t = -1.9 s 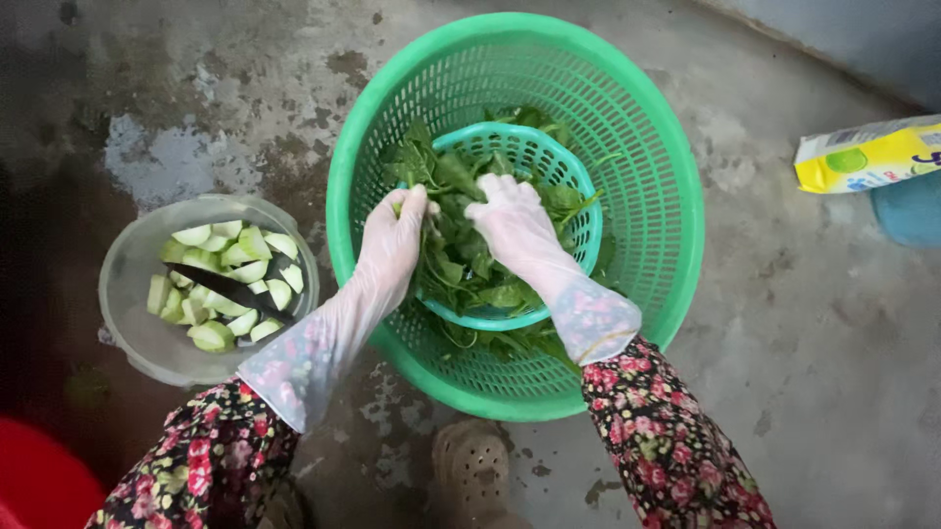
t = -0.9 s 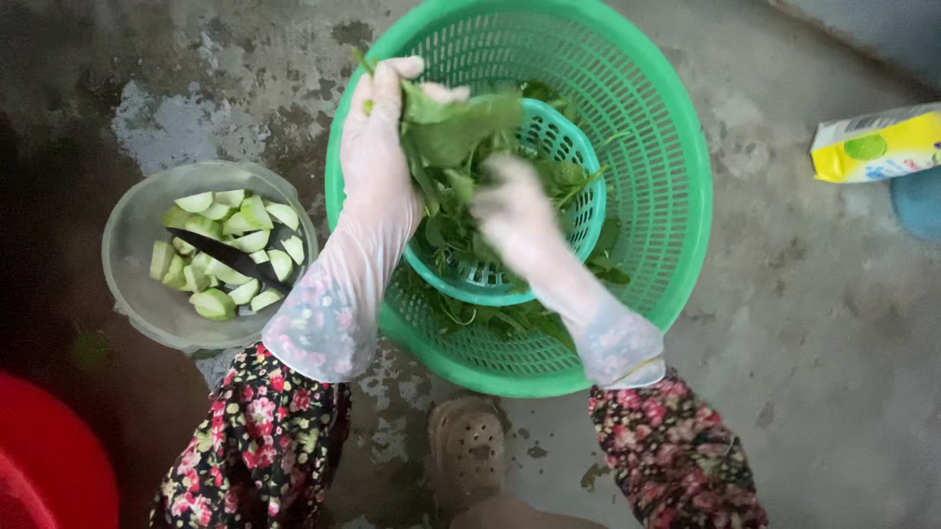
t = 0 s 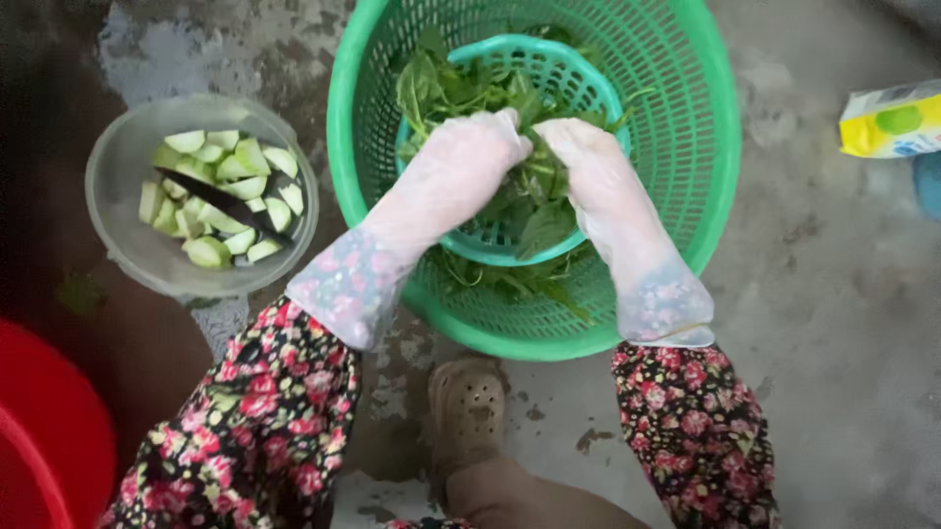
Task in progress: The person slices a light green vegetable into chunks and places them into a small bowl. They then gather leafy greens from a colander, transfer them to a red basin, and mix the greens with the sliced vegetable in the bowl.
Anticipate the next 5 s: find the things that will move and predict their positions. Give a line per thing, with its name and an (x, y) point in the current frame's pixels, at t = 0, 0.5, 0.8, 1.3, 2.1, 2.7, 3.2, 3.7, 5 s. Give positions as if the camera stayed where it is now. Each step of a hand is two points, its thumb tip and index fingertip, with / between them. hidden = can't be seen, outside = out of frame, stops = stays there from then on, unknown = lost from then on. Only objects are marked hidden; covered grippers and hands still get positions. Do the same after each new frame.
bunch of leafy greens: (507, 169) (500, 178) (506, 180) (477, 164) (411, 130) (458, 170) (428, 175) (480, 203) (478, 203)
left hand: (514, 156)/(518, 146) (505, 186)/(515, 160) (497, 183)/(524, 154) (489, 130)/(486, 118) (432, 91)/(422, 57) (454, 122)/(467, 126) (433, 128)/(437, 121) (512, 175)/(515, 139) (502, 167)/(501, 158)
right hand: (552, 135)/(529, 140) (547, 157)/(534, 145) (566, 122)/(551, 115) (538, 165)/(526, 161) (543, 189)/(544, 178) (537, 167)/(526, 161) (528, 177)/(528, 169) (536, 158)/(532, 157) (534, 198)/(534, 166)

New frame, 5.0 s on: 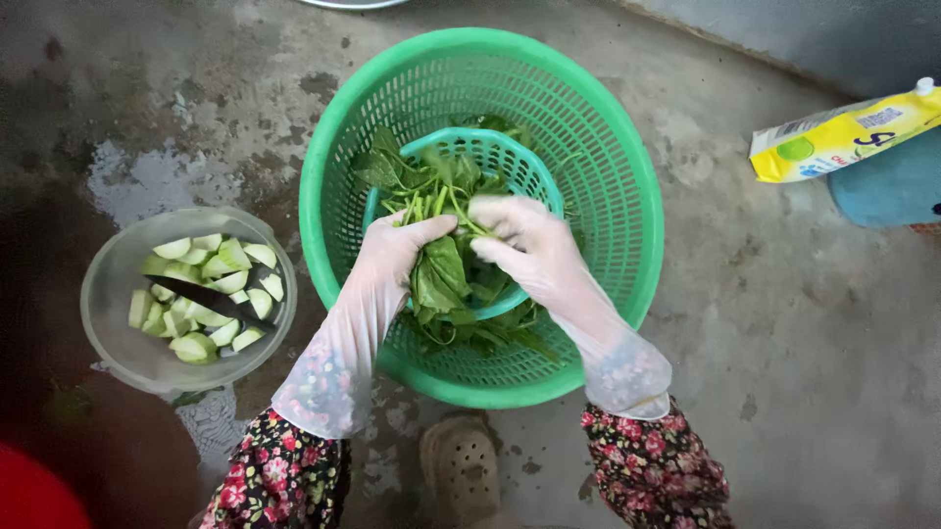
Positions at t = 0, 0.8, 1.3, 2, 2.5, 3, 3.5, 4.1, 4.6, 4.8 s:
bunch of leafy greens: (435, 253) (414, 238) (448, 223) (458, 247) (426, 221) (401, 244) (445, 246) (441, 234) (472, 165) (445, 163)
left hand: (451, 217)/(452, 209) (435, 206)/(433, 190) (472, 204)/(469, 184) (474, 230)/(477, 205) (444, 205)/(437, 179) (420, 216)/(417, 183) (462, 220)/(448, 191) (451, 198)/(449, 171) (498, 169)/(479, 99) (456, 133)/(459, 113)
right hand: (478, 245)/(474, 215) (529, 253)/(522, 223) (508, 195)/(500, 166) (499, 217)/(493, 196) (480, 218)/(473, 187) (543, 212)/(540, 210) (494, 209)/(483, 187) (524, 166)/(510, 154) (450, 207)/(486, 89) (442, 226)/(509, 82)

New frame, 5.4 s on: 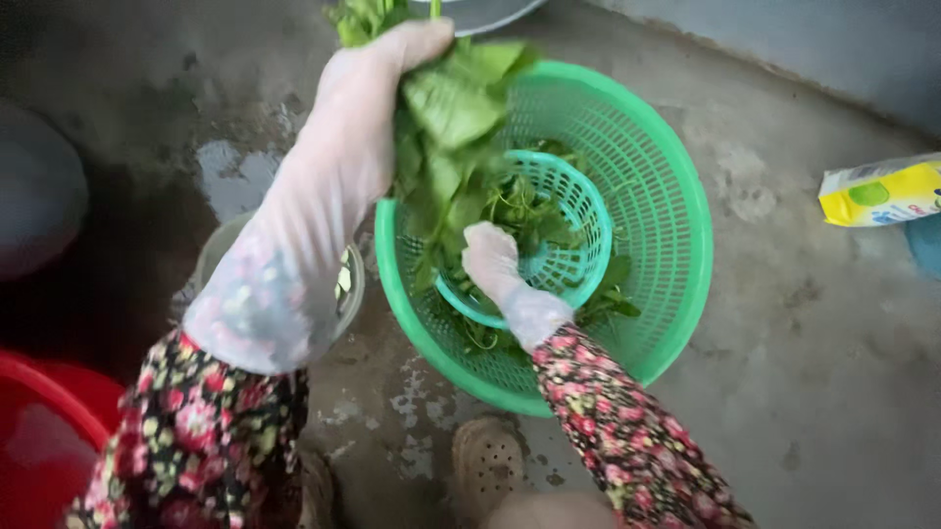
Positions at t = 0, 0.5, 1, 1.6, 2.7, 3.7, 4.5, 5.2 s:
bunch of leafy greens: (438, 125) (483, 210) (395, 182) (440, 237) (436, 220) (400, 191) (436, 219) (384, 184)
left hand: (437, 35)/(449, 44) (504, 207)/(521, 151) (404, 142)/(416, 123) (472, 225)/(488, 197) (463, 205)/(468, 171) (415, 173)/(422, 141) (458, 203)/(459, 169) (392, 165)/(397, 103)
right hand: (466, 252)/(471, 249) (523, 200)/(512, 204) (492, 210)/(503, 208) (535, 218)/(529, 201) (552, 174)/(553, 189) (497, 185)/(500, 171) (517, 172)/(509, 155) (499, 191)/(506, 201)

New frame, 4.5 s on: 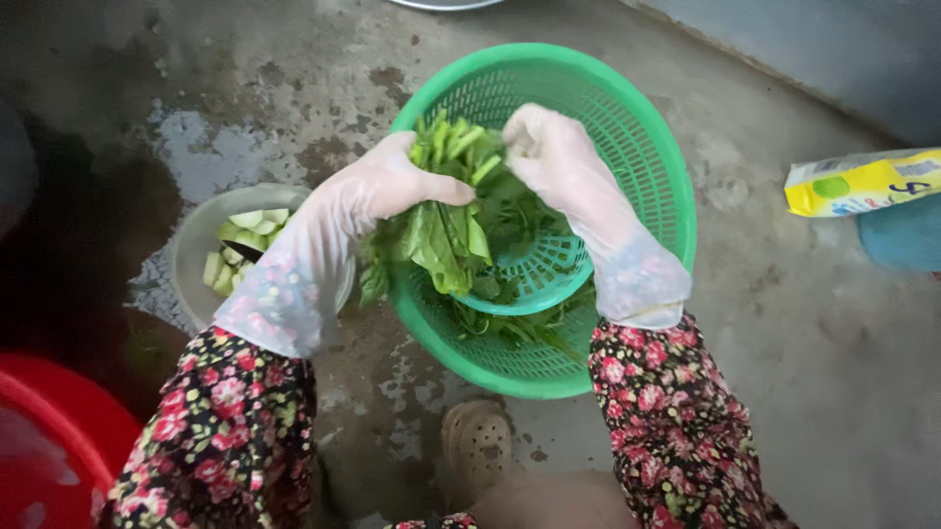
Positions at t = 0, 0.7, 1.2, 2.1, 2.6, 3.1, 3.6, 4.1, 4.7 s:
bunch of leafy greens: (441, 209) (397, 171) (464, 219) (423, 203) (406, 160) (447, 187) (449, 159) (418, 150) (468, 248)
left hand: (466, 193)/(465, 160) (408, 152)/(413, 90) (481, 212)/(496, 157) (443, 173)/(462, 141) (416, 132)/(427, 107) (469, 178)/(470, 127) (454, 129)/(455, 95) (399, 101)/(409, 75) (489, 258)/(518, 174)
right hand: (520, 166)/(512, 149) (496, 184)/(502, 195) (527, 170)/(517, 168) (522, 163)/(525, 145) (452, 222)/(444, 212) (524, 195)/(510, 186) (535, 179)/(523, 168) (534, 208)/(524, 196) (515, 167)/(502, 156)

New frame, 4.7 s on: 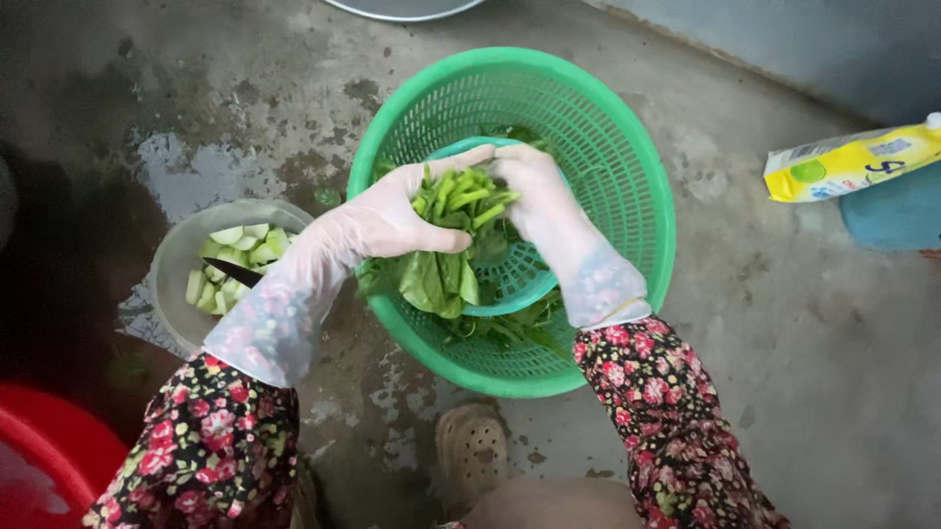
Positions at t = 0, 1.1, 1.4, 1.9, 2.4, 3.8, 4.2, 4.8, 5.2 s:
bunch of leafy greens: (444, 238) (447, 203) (407, 176) (396, 175) (420, 200) (394, 152) (435, 210) (407, 199) (401, 195)
left hand: (465, 247)/(490, 165) (466, 188)/(468, 146) (421, 148)/(420, 116) (406, 152)/(404, 121) (441, 189)/(444, 153) (378, 106)/(387, 102) (453, 186)/(461, 155) (401, 168)/(412, 154) (388, 167)/(402, 160)
right hand: (490, 160)/(477, 151) (499, 163)/(499, 170) (461, 232)/(470, 225) (447, 197)/(440, 195) (488, 165)/(484, 157) (480, 212)/(484, 195) (505, 205)/(498, 190) (472, 196)/(450, 157) (507, 160)/(495, 145)

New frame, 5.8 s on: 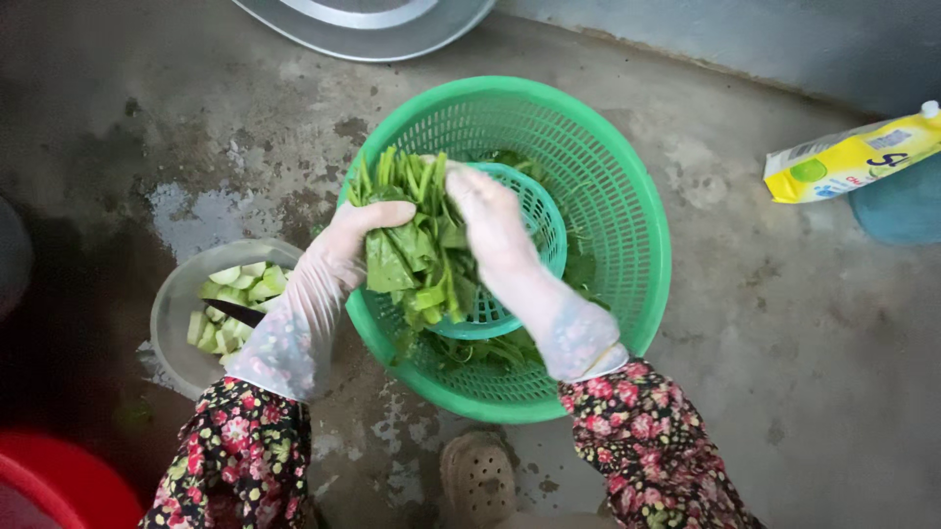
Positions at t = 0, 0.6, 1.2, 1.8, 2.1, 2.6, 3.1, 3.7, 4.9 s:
bunch of leafy greens: (412, 238) (366, 201) (359, 212) (346, 218) (352, 203) (417, 247) (402, 212) (381, 221) (360, 223)
left hand: (404, 209)/(418, 178) (343, 157)/(370, 153) (322, 172)/(363, 165) (311, 168)/(368, 159) (314, 161)/(371, 149) (407, 217)/(428, 198) (393, 173)/(409, 161) (365, 179)/(383, 173) (338, 189)/(355, 180)
right hand: (456, 178)/(434, 164) (454, 204)/(447, 180) (462, 213)/(477, 179) (443, 224)/(459, 221) (442, 282)/(435, 273) (444, 180)/(440, 164) (483, 163)/(487, 140) (517, 244)/(530, 236) (473, 277)/(481, 255)

